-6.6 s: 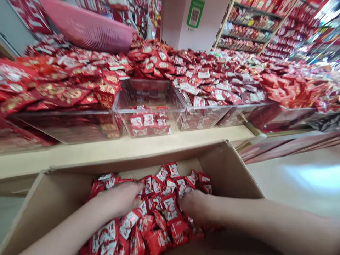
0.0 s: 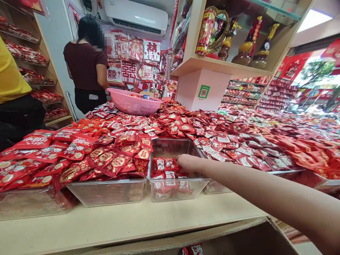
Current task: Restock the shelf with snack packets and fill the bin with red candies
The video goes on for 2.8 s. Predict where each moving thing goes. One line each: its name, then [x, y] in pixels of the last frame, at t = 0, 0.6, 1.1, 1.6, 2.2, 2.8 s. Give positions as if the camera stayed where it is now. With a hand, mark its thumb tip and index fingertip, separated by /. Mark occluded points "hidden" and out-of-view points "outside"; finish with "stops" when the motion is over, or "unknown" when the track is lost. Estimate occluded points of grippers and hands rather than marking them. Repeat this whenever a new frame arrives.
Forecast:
small red candy packet: [182, 171] [181, 171] [186, 165] stops
right hand: [183, 171]/[182, 168] [181, 166]/[178, 166] [207, 234]/[206, 237] outside outside outside/[203, 235]

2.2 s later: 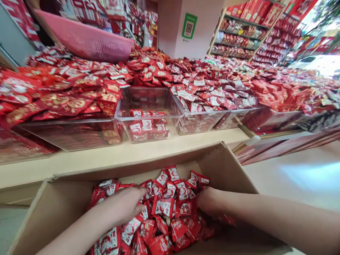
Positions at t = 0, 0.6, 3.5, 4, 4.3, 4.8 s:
red candy packet with white lettering: hidden [150, 163] [128, 115] [131, 114] stops
left hand: [143, 205]/[149, 193] [152, 167]/[159, 163] unknown
right hand: [213, 217]/[209, 216] [160, 160]/[158, 151] [130, 117]/[128, 112] [136, 116]/[136, 116] [129, 110]/[132, 113] [173, 196]/[169, 187]

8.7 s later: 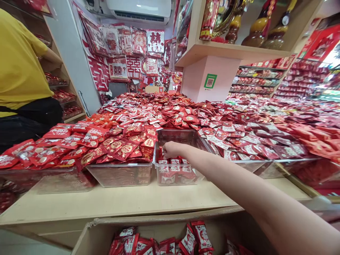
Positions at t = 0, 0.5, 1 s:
red and white candy packet: [162, 154] [171, 155] [171, 155]
right hand: [167, 159]/[167, 156] outside outside

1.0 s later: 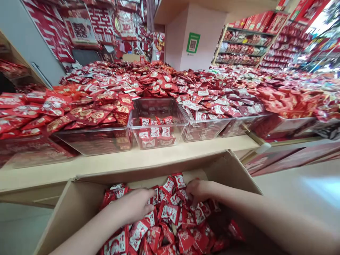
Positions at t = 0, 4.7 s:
left hand: [152, 206]/[156, 198] [153, 133]/[149, 133]
right hand: [195, 206]/[193, 201] [158, 138]/[157, 138]

